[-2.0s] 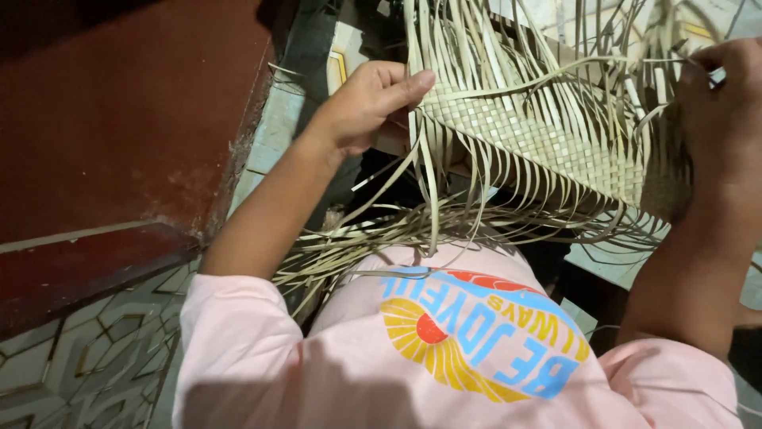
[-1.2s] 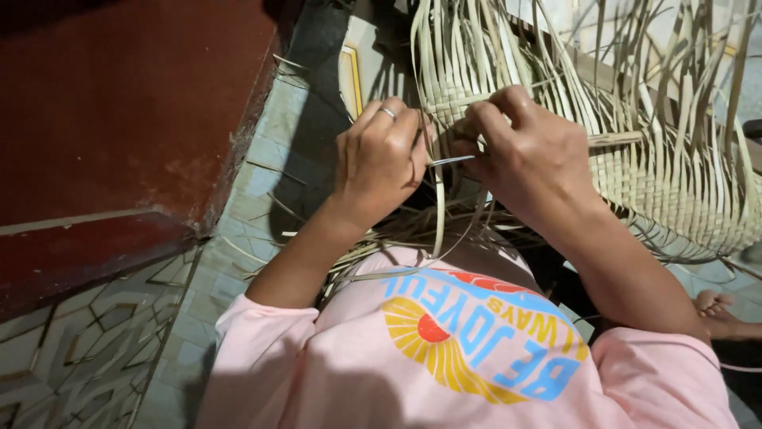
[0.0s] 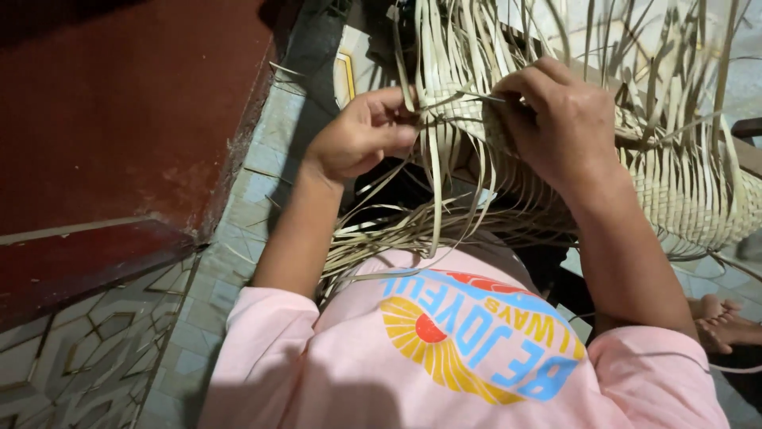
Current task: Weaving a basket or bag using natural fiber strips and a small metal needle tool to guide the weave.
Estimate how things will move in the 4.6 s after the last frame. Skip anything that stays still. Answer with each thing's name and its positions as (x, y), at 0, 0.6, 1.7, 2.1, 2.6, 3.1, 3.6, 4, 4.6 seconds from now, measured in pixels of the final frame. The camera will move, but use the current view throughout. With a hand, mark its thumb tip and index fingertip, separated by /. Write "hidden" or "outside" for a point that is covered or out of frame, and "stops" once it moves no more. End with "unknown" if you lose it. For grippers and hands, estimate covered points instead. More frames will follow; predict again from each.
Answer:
metal needle tool with wooden handle: (560, 129) (572, 121) (601, 114) (590, 112) (577, 111) (560, 120) (566, 120) (576, 120) (589, 116)
pale fiber weaving strip: (450, 98) (464, 101) (479, 101) (474, 100) (468, 99) (462, 108) (470, 110) (477, 109) (482, 104)
left hand: (408, 129)/(430, 113) (442, 95)/(428, 109) (436, 92)/(424, 77) (472, 65)/(477, 65) (416, 81)/(412, 88) (427, 79)/(404, 109) (450, 110)/(443, 116) (445, 109)/(428, 123) (441, 99)/(411, 123)
right hand: (496, 94)/(499, 87) (496, 103)/(497, 97) (533, 91)/(541, 74) (680, 73)/(657, 68) (495, 106)/(503, 81) (484, 114)/(492, 94) (484, 121)/(504, 104) (496, 111)/(521, 103) (513, 95)/(530, 92)

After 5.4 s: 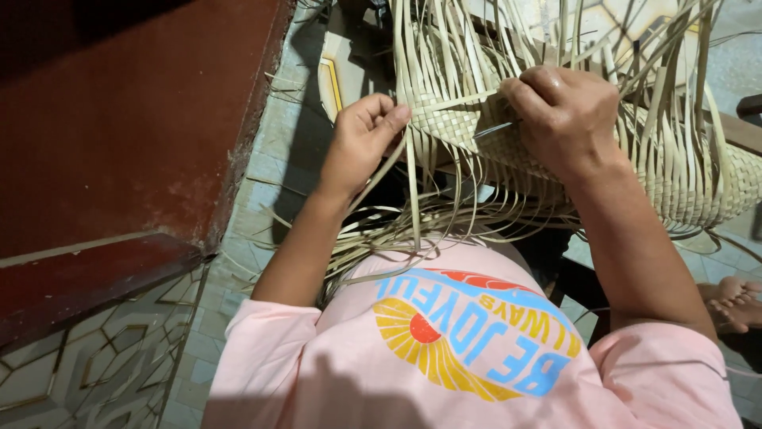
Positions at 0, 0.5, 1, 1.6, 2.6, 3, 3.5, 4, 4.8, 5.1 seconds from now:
metal needle tool with wooden handle: (562, 107) (537, 104) (554, 104) (571, 105) (598, 115) (596, 121) (557, 88) (571, 74) (536, 87) (524, 93)
pale fiber weaving strip: (452, 102) (448, 84) (378, 92) (349, 92) (366, 106) (363, 115) (370, 103) (354, 88) stops
left hand: (403, 106)/(391, 134) (408, 108)/(424, 101) (428, 101)/(414, 96) (423, 103)/(417, 96) (437, 109)/(432, 101) (436, 113)/(436, 110) (443, 110)/(441, 97) (426, 105)/(441, 82) (433, 94)/(446, 74) (424, 91)/(445, 72)
right hand: (491, 86)/(503, 83) (478, 54)/(472, 67) (557, 4)/(579, 7) (491, 111)/(471, 91) (492, 116)/(480, 102) (478, 112)/(482, 106) (496, 96)/(478, 93) (498, 101)/(464, 99) (476, 95)/(476, 96) (485, 95)/(474, 92)

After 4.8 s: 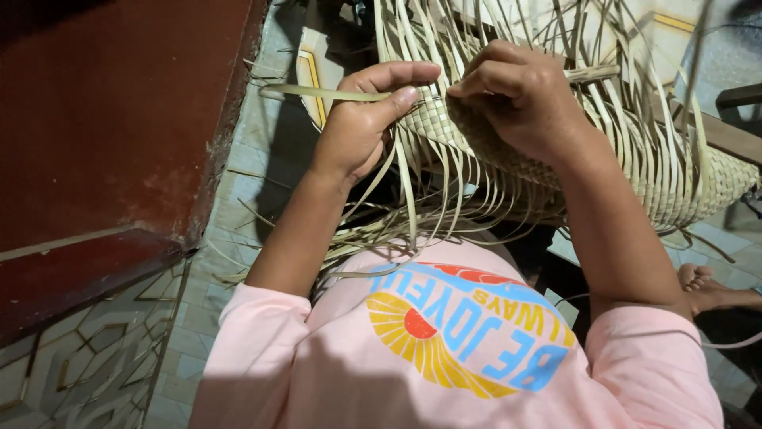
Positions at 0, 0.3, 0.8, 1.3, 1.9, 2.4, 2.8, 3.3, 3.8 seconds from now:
partly woven fiber basket: (554, 149) (556, 147) (562, 151) (560, 154) (572, 155) (572, 155) (561, 153) stops
pale fiber weaving strip: (333, 94) (334, 90) (344, 103) (368, 116) (368, 116) hidden hidden hidden hidden
long pale fiber strip: hidden hidden hidden hidden (444, 137) (430, 160) (352, 205) (404, 188) (406, 186)
left hand: (418, 92)/(432, 71) (409, 90)/(430, 70) (382, 112)/(387, 102) (349, 140)/(344, 137) (353, 209)/(361, 202) (470, 90)/(481, 65) (396, 100)/(408, 97) (411, 113)/(406, 116) (411, 109)/(402, 103)
right hand: (462, 93)/(462, 94) (472, 93)/(461, 90) (469, 94)/(460, 93) (444, 118)/(441, 96) (514, 33)/(488, 77) (424, 136)/(448, 158) (468, 106)/(459, 88) (475, 92)/(468, 86) (467, 101)/(457, 92)

